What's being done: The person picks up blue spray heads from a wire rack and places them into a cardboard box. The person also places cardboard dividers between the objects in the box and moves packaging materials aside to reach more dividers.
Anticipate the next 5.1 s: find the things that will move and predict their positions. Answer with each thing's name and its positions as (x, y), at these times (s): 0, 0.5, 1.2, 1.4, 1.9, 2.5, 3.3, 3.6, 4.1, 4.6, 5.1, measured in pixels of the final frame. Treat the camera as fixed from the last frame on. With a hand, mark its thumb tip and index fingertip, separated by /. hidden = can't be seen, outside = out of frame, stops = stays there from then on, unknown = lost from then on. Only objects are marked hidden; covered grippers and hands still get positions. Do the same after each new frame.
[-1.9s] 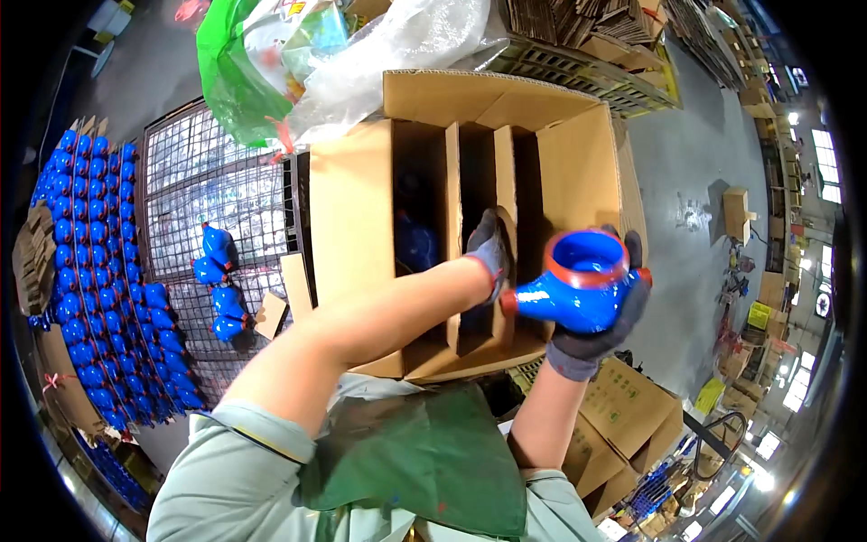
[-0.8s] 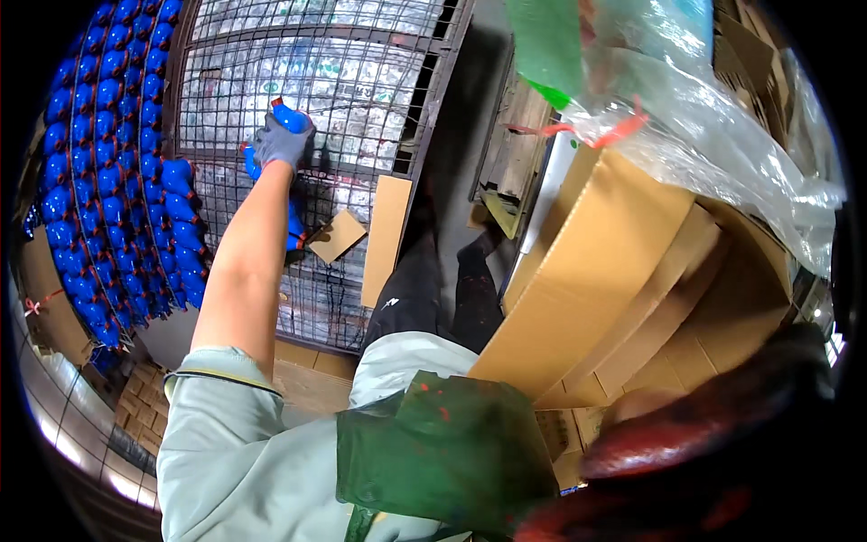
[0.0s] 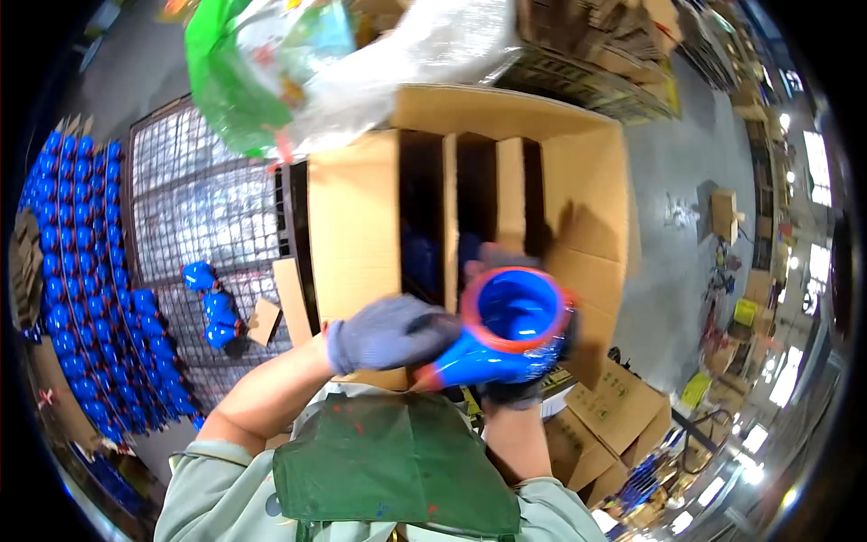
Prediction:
blue spray head: (499, 332) (550, 239) hidden hidden hidden hidden hidden hidden hidden hidden (519, 257)
small cardboard piece: (263, 321) (263, 321) (263, 321) (260, 319) (279, 268) hidden hidden hidden hidden hidden hidden
stack of small cardboard dividers: hidden hidden hidden hidden hidden hidden hidden (393, 14) (383, 52) (327, 60) (405, 312)
left hand: (439, 335)/(446, 311) (528, 271)/(538, 256) (394, 336)/(397, 306) (289, 312)/(270, 296) (268, 278)/(258, 270) (415, 39)/(422, 20) (399, 27)/(410, 35) (413, 24)/(417, 27) (435, 40)/(450, 35) (317, 56)/(312, 3) (399, 360)/(372, 284)
right hand: (487, 326)/(502, 268) (551, 231)/(576, 208) (517, 214)/(504, 206) (540, 206)/(529, 198) (362, 269)/(359, 233) (355, 256)/(351, 228) (352, 251)/(351, 224) (349, 251)/(349, 225) (352, 253)/(354, 227) (346, 253)/(352, 219) (389, 363)/(430, 278)

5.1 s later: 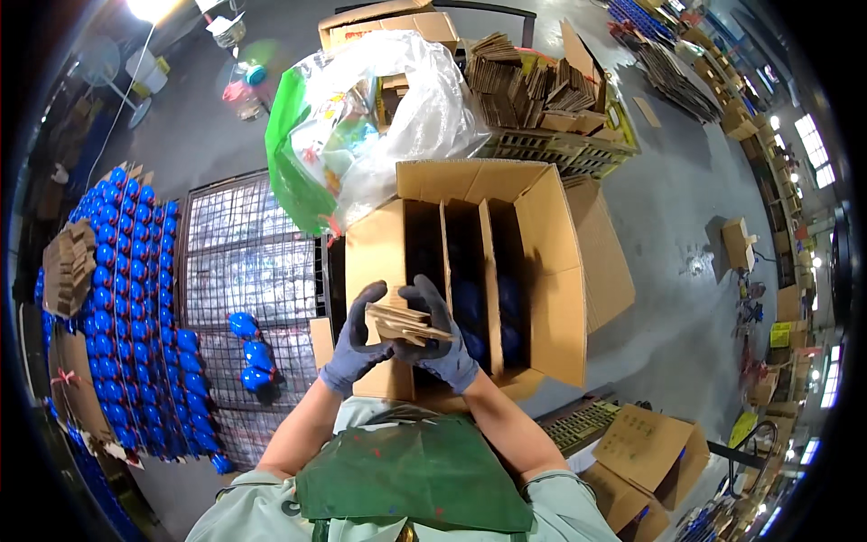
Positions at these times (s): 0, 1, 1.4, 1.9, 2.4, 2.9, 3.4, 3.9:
blue spray head: (242, 324) (242, 324) (242, 324) (242, 324) (242, 324) (242, 324) (241, 325) (251, 284)
stack of small cardboard dividers: (406, 324) (472, 362) (466, 342) (469, 353) (481, 368) (346, 308) (286, 332) (286, 332)
left hand: (399, 352)/(381, 296) (413, 276)/(419, 259) (440, 271)/(435, 260) (451, 271)/(453, 266) (495, 264)/(498, 255) (343, 320)/(321, 288) (265, 329)/(259, 341) (252, 323)/(262, 328)
right hand: (390, 350)/(418, 283) (489, 351)/(472, 327) (487, 347)/(479, 335) (486, 355)/(478, 345) (498, 365)/(493, 345) (419, 302)/(430, 267) (385, 308)/(377, 278) (380, 306)/(380, 274)

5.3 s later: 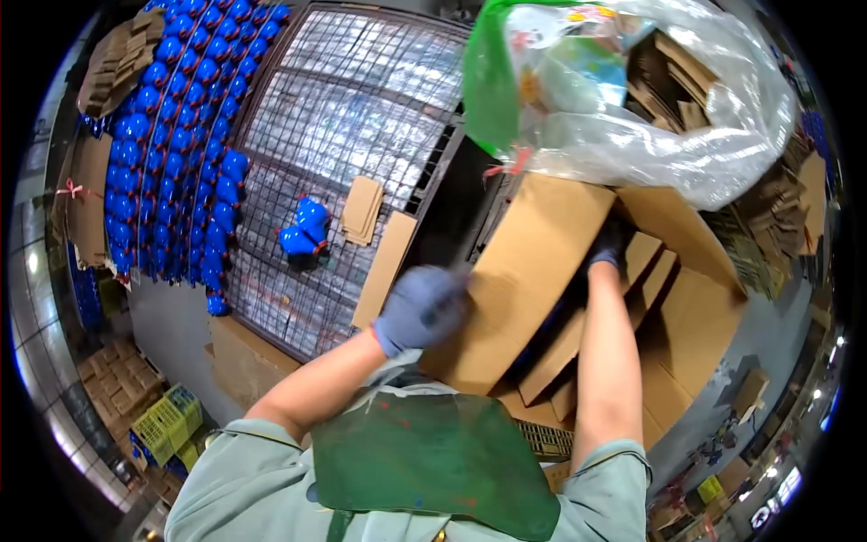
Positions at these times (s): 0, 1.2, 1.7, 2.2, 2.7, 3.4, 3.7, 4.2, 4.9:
blue spray head: (313, 217) (638, 403) (618, 248) hidden hidden (628, 263) stops
blue spray head: (297, 240) (297, 240) (297, 240) (297, 240) (320, 222) (605, 445) (591, 451) (680, 375) hidden
left hand: (461, 307)/(470, 287) (602, 350)/(605, 329) (590, 296)/(594, 288) (377, 253)/(367, 234) (302, 234)/(306, 241) (633, 300)/(647, 291) (603, 280)/(607, 279) (636, 347)/(645, 339) (612, 333)/(617, 322)
right hand: (603, 228)/(611, 213) (678, 411)/(691, 382) (647, 250)/(662, 245) (628, 269)/(641, 253) (530, 277)/(551, 246) (640, 456)/(630, 421) (617, 456)/(610, 423) (683, 384)/(694, 366) (632, 253)/(633, 245)

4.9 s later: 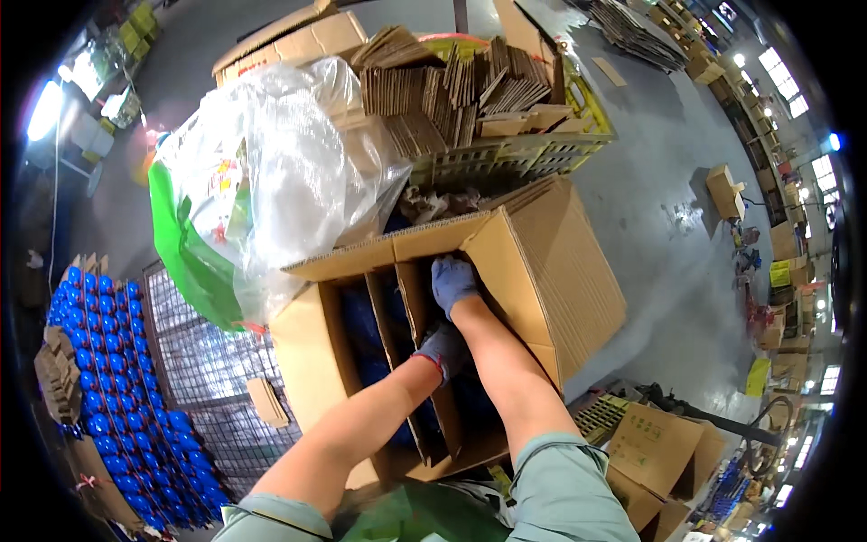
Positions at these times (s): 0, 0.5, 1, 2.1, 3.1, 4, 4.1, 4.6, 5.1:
long cardboard strip: hidden hidden hidden (437, 351) (417, 352) hidden hidden hidden hidden
long cardboard strip: hidden hidden hidden (475, 283) (536, 312) (309, 435) stops
blue spray head: (179, 423) (179, 423) (179, 423) (179, 423) (179, 423) (179, 423) (179, 423) (182, 416) (273, 448)
blue spray head: (190, 437) (190, 437) (190, 437) (190, 437) (190, 437) (190, 437) (190, 437) (190, 436) (273, 465)
left hand: (483, 349)/(487, 333) (477, 395)/(469, 390) (427, 15)/(430, 5) (411, 438)/(417, 408) (441, 417)/(439, 404) (270, 444)/(265, 444) (235, 441)/(241, 441) (199, 425)/(204, 421) (306, 462)/(311, 459)
right hand: (444, 275)/(445, 266) (433, 276)/(437, 270) (436, 394)/(435, 367) (451, 402)/(464, 390) (499, 441)/(498, 428) (373, 399)/(359, 375) (376, 402)/(365, 376) (376, 397)/(370, 368) (406, 387)/(390, 362)

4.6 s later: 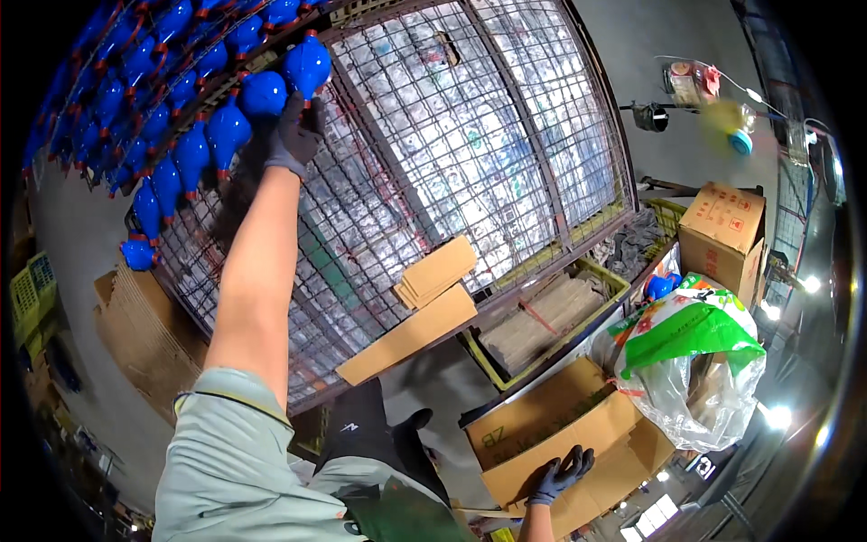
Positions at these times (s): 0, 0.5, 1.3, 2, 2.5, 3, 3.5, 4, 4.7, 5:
blue spray head: (308, 65) (368, 310) stops
blue spray head: (264, 93) (325, 310) stops
blue spray head: (228, 131) (228, 131) (260, 137) (410, 241) stops
blue spray head: (194, 156) (194, 156) (221, 161) (373, 214) stops
blue spray head: (167, 183) (167, 183) (167, 183) (178, 170) (337, 229) (330, 235) stops
blue spray head: (148, 210) (148, 210) (148, 210) (148, 210) (148, 210) (211, 200) (289, 243) stops
blue spray head: (138, 252) (138, 252) (138, 252) (138, 252) (138, 252) (138, 252) (149, 250) (425, 435) (541, 514) (550, 497)
left hand: (292, 100)/(301, 104) (354, 342)/(357, 341) (256, 175)/(269, 173) (204, 176)/(186, 146) (343, 253)/(331, 198) (233, 215)/(201, 182) (158, 248)/(151, 232) (386, 456)/(390, 440) (538, 525)/(539, 508) (539, 513)/(543, 489)
right hand: (559, 457)/(580, 447) (562, 462)/(580, 450) (565, 457)/(583, 447) (564, 457)/(583, 446) (562, 457)/(584, 448) (564, 457)/(585, 449) (566, 453)/(586, 444) (554, 452)/(573, 443) (563, 512)/(564, 497) (540, 515)/(578, 499)

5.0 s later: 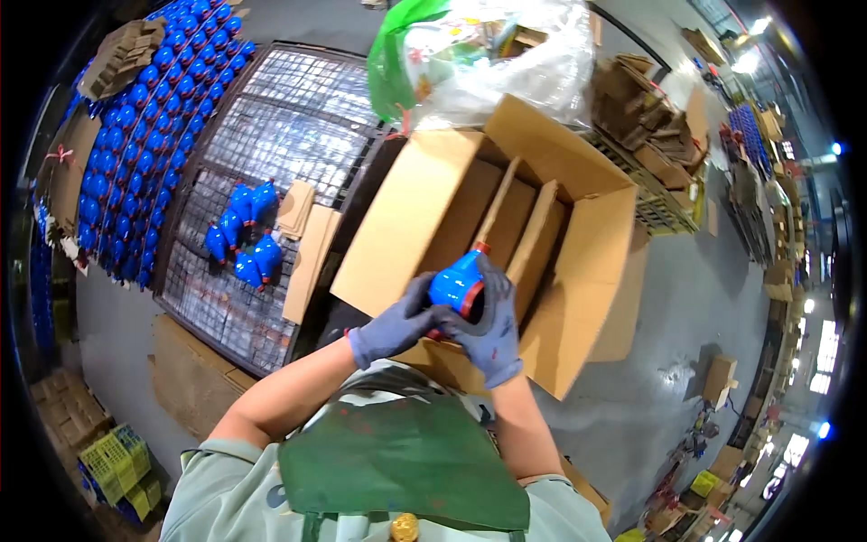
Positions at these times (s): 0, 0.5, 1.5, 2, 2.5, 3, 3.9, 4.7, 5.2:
stack of small cardboard dividers: (294, 209) (294, 209) (294, 209) (294, 209) (294, 209) (294, 209) (313, 221) (461, 255) (488, 345)
blue spray head: (267, 253) (275, 248) (496, 294) (483, 307) stops
blue spray head: (248, 270) (248, 270) (248, 270) (264, 266) (432, 280) (521, 322) hidden (531, 324) (531, 324)
blue spray head: (458, 286) (439, 300) stops
left hand: (446, 308)/(447, 285) (290, 255)/(262, 245) (328, 244)/(322, 223) (274, 273)/(273, 280) (404, 279)/(442, 250) (452, 295)/(439, 278) (317, 230)/(288, 223) (443, 250)/(448, 228) (462, 278)/(472, 270)
right hand: (453, 313)/(489, 259) (438, 280)/(453, 240) (480, 323)/(498, 284) (406, 277)/(430, 231) (486, 263)/(464, 244) (508, 327)/(521, 307) (547, 314)/(561, 310) (486, 299)/(501, 279) (506, 349)/(504, 321)

